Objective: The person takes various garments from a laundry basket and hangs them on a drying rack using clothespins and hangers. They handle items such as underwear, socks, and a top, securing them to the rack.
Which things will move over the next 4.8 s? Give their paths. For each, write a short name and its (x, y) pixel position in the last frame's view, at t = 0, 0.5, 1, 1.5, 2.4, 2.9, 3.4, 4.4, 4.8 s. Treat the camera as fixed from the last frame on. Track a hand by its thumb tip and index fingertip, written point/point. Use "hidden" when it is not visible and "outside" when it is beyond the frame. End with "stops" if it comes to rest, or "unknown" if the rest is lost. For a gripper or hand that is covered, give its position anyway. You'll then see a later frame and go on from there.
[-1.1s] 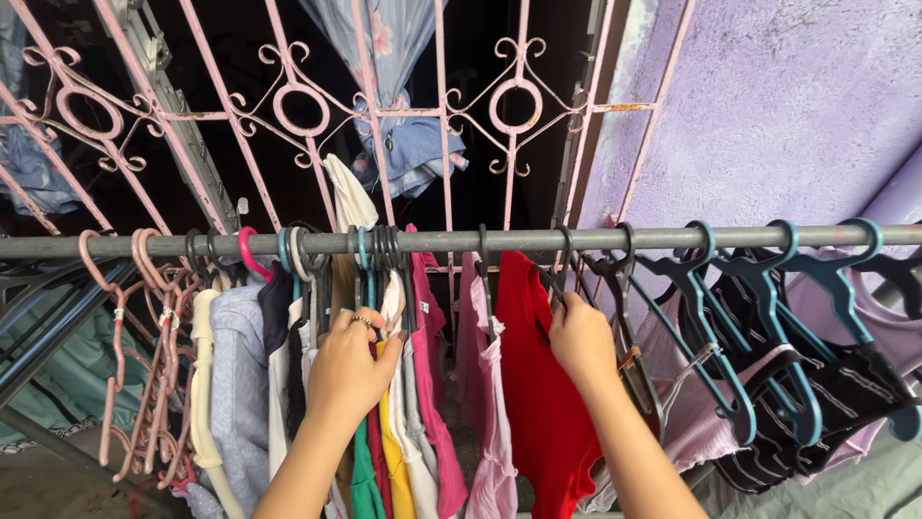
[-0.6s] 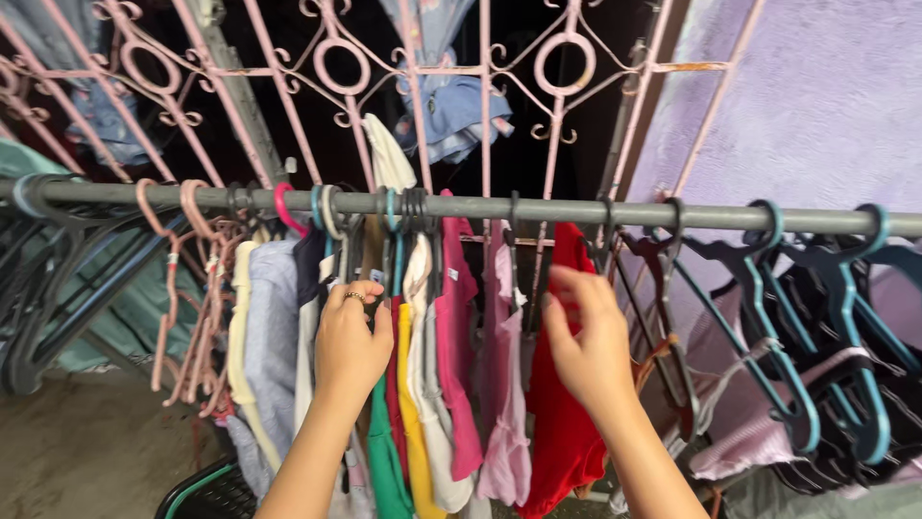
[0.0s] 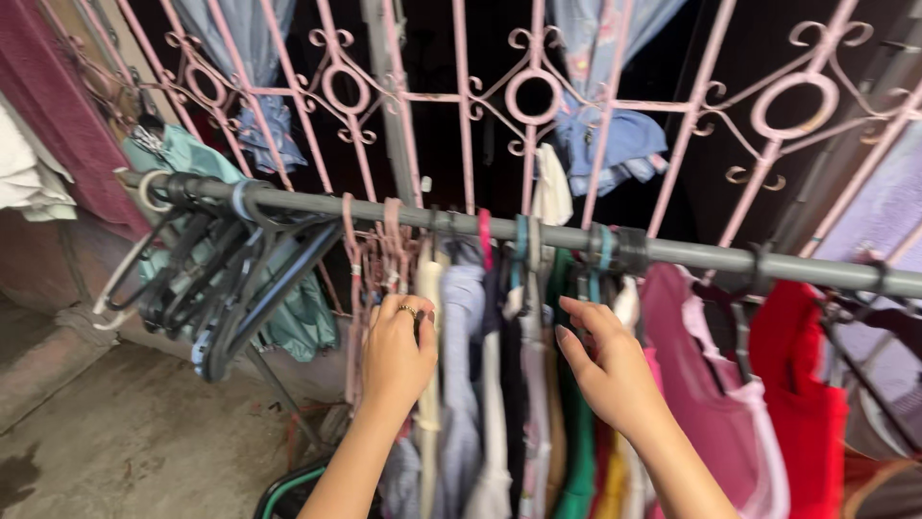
bunch of mostly black plastic hangers: (219, 281) (219, 281) (219, 281) (264, 291) (270, 293) (280, 300) (273, 299) (250, 294) (259, 284)
left hand: (425, 322)/(426, 311) (330, 327)/(324, 316) (240, 317)/(241, 309) (161, 257)/(156, 251) (243, 247)/(262, 251) (241, 258)/(259, 264) (226, 265)/(237, 257) (256, 201)/(256, 179) (235, 205)/(239, 237)
right hand: (561, 334)/(563, 299) (410, 331)/(414, 303) (375, 335)/(372, 315) (295, 283)/(327, 264) (243, 257)/(257, 261) (280, 246)/(245, 255) (277, 246)/(244, 256) (273, 235)/(241, 238) (264, 227)/(229, 236)

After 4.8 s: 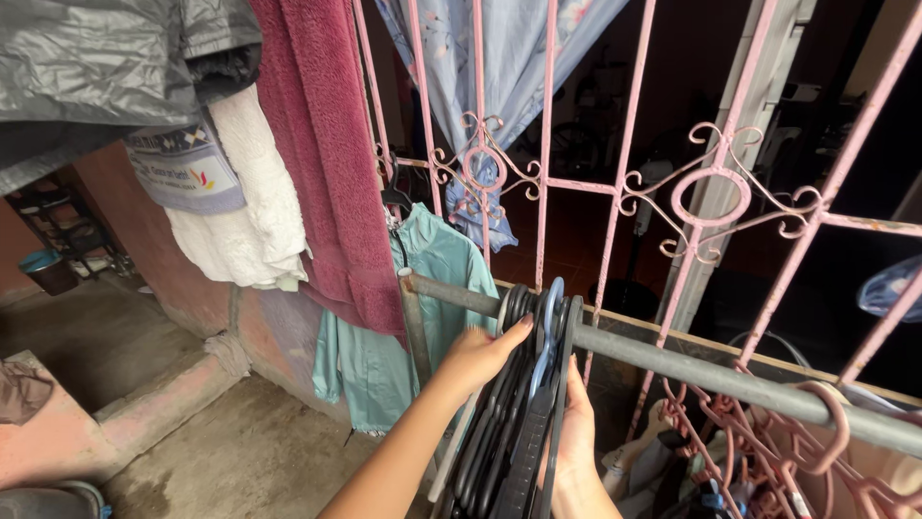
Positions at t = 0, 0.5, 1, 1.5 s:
bunch of mostly black plastic hangers: (519, 411) (507, 418) (478, 425) (353, 492)
left hand: (526, 323)/(504, 350) (527, 359)/(541, 365) (483, 373)/(438, 325) (317, 456)/(360, 410)
right hand: (566, 360)/(530, 367) (563, 352)/(532, 363) (519, 369)/(490, 377) (388, 417)/(359, 432)

